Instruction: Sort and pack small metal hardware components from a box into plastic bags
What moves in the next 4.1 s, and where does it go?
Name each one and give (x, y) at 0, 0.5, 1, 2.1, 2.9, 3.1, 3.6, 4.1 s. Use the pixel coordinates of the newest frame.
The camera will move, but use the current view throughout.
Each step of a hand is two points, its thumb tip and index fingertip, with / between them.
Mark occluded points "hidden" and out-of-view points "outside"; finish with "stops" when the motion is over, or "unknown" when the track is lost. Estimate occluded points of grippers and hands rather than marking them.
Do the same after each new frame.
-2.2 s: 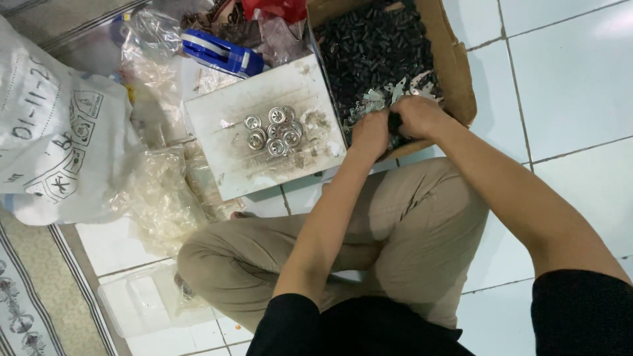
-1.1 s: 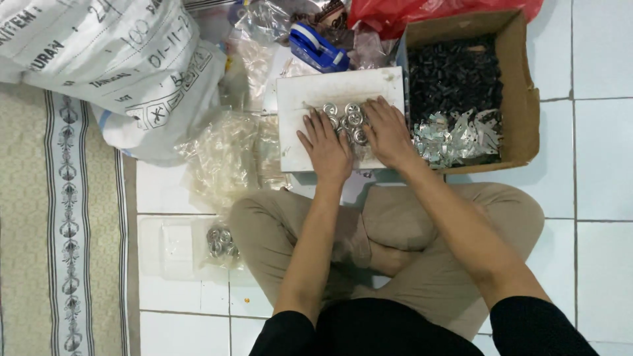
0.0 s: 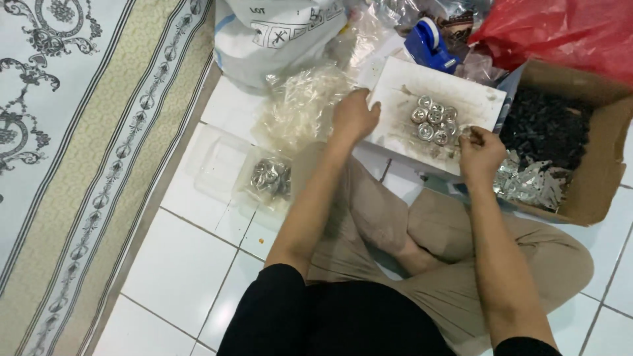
small clear plastic bag: hidden (304, 90) (404, 111) (413, 128) (413, 130) (404, 136) (411, 165) (434, 142)
left hand: (380, 105)/(369, 92) (304, 110)/(302, 109) (389, 116)/(391, 116) (401, 152)/(398, 152) (404, 170)/(410, 161) (396, 162)/(401, 150) (405, 157)/(405, 143) (425, 160)/(423, 146)
right hand: (461, 138)/(473, 127) (466, 134)/(468, 134) (401, 172)/(425, 144) (411, 170)/(417, 164) (433, 160)/(436, 154) (418, 167)/(420, 159) (426, 160)/(416, 152) (427, 166)/(440, 134)

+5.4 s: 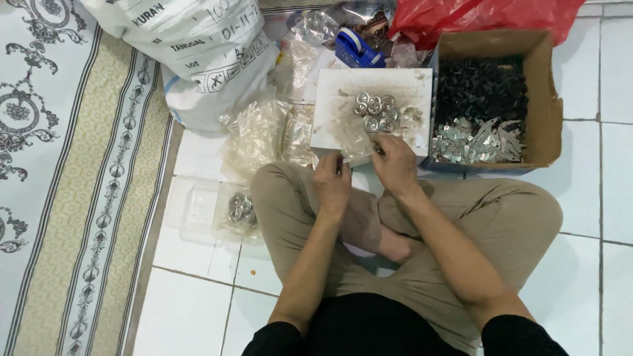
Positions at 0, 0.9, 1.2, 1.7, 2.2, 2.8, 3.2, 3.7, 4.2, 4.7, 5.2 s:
bunch of silver metal rings: (376, 112) (376, 112) (377, 109) (375, 107) (375, 105) (364, 102) (373, 102) stops
small clear plastic bag: (352, 137) (333, 117) (334, 106) (333, 103) (331, 102) (324, 104) (331, 105) (335, 108) (345, 111) (330, 106) (327, 105)
left hand: (345, 164)/(341, 159) (332, 130)/(335, 131) (341, 126)/(340, 129) (343, 121)/(343, 121) (353, 123)/(356, 109) (358, 123)/(353, 104) (370, 126)/(374, 117) (377, 137)/(379, 131) (375, 150)/(370, 148) (364, 124)/(350, 118) (353, 117)/(352, 115)
right hand: (371, 150)/(370, 137) (369, 134)/(366, 115) (382, 123)/(399, 105) (386, 115)/(394, 110) (365, 112)/(370, 105) (379, 107)/(378, 92) (394, 117)/(394, 98) (401, 122)/(406, 103) (409, 116)/(416, 101) (372, 122)/(374, 98) (388, 111)/(397, 102)

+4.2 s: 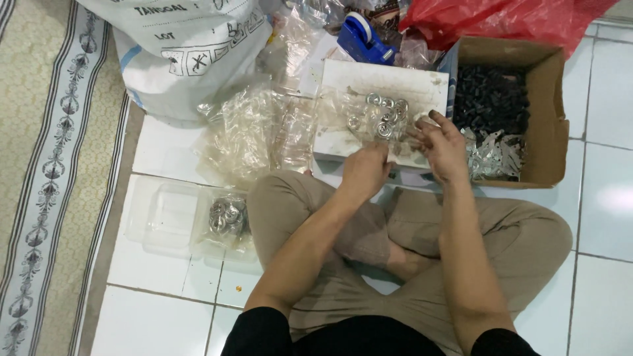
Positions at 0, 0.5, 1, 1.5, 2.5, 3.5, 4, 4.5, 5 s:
bunch of silver metal rings: (389, 115) (381, 111) (385, 115) (385, 111) (376, 107) (378, 114) (372, 114) (368, 123) (386, 119)
small clear plastic bag: (357, 118) (342, 112) (338, 110) (325, 119) (323, 115) (321, 118) (335, 104) (338, 101) (343, 104)
left hand: (389, 164)/(383, 162) (380, 136)/(365, 128) (368, 126)/(365, 123) (358, 116)/(359, 111) (352, 118)/(350, 110) (358, 117)/(359, 112) (360, 122)/(362, 113) (351, 119)/(352, 102) (360, 120)/(361, 110)
right hand: (425, 129)/(431, 112) (380, 130)/(383, 102) (399, 120)/(409, 110) (362, 127)/(361, 113) (367, 118)/(381, 94) (357, 118)/(358, 121) (364, 118)/(365, 118) (371, 109)/(361, 97) (377, 137)/(386, 106)

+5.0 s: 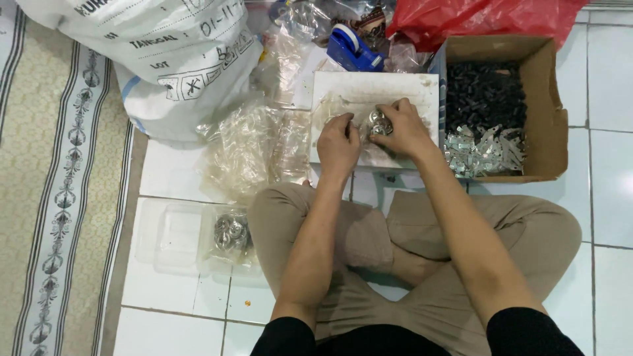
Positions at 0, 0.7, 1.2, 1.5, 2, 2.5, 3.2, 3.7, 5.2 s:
bunch of silver metal rings: (378, 123) (381, 126) (370, 125) (361, 130) (369, 128) (368, 126) (353, 130) (344, 125) (371, 114)
small clear plastic bag: (334, 112) (332, 114) (330, 117) (333, 116) (333, 119) (334, 117) (334, 119) (336, 117) (377, 124)
left hand: (352, 126)/(353, 115) (354, 139)/(348, 124) (349, 129)/(347, 122) (351, 130)/(349, 122) (357, 138)/(357, 130) (357, 139)/(357, 129) (358, 138)/(358, 128) (363, 141)/(363, 127) (366, 114)/(347, 112)
right hand: (372, 140)/(378, 109) (377, 124)/(390, 112) (355, 134)/(350, 123) (374, 119)/(380, 111) (385, 132)/(393, 118) (382, 137)/(393, 127) (375, 178)/(380, 153) (368, 135)/(376, 124) (396, 158)/(389, 142)

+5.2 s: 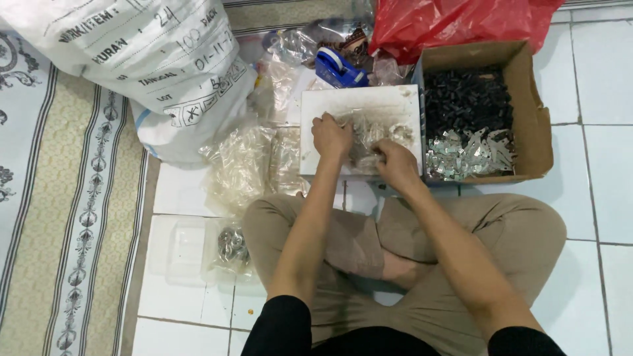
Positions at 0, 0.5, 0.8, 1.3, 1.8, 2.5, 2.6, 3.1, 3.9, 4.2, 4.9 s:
bunch of silver metal rings: (353, 125) (352, 119) (353, 120) (351, 119) (351, 119) (348, 125) (347, 127) (352, 133) (348, 112) (343, 116) (344, 120)
left hand: (349, 125)/(333, 124) (347, 122)/(339, 98) (358, 133)/(352, 106) (350, 136)/(352, 136) (353, 178)/(342, 165) (352, 167)/(351, 166) (350, 172)/(354, 160) (361, 151)/(333, 137) (363, 132)/(354, 106) (365, 164)/(354, 138) (356, 168)/(357, 165)
right hand: (380, 164)/(372, 150) (373, 163)/(372, 141) (375, 162)/(373, 145) (377, 159)/(376, 149) (372, 161)/(373, 152) (373, 168)/(370, 159) (374, 168)/(366, 158) (386, 185)/(371, 159) (373, 164)/(369, 160) stops

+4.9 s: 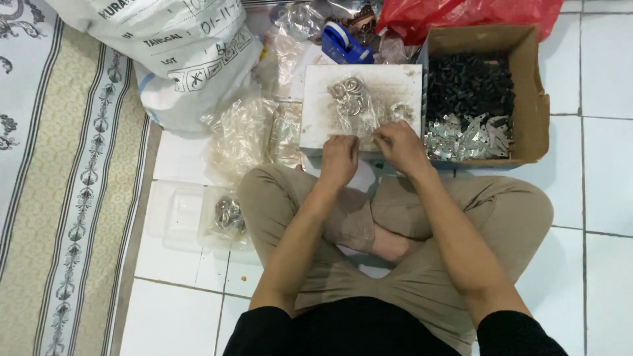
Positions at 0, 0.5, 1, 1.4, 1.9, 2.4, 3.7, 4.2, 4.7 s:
strip of clear tape: hidden hidden hidden hidden hidden (353, 43) (377, 55) (370, 90) (368, 109)
left hand: (357, 144)/(358, 142) (358, 154)/(355, 142) (346, 115)/(345, 116) (349, 116)/(347, 109) (373, 131)/(371, 118) (386, 138)/(374, 116) (380, 137)/(373, 117) (374, 133)/(368, 118) (372, 137)/(367, 122)
right hand: (375, 139)/(373, 137) (373, 135)/(376, 131) (373, 116)/(375, 111) (367, 114)/(374, 114) (384, 71)/(387, 63) (353, 47)/(353, 39) (380, 55)/(380, 36) (370, 88)/(379, 69) (368, 109)/(380, 89)

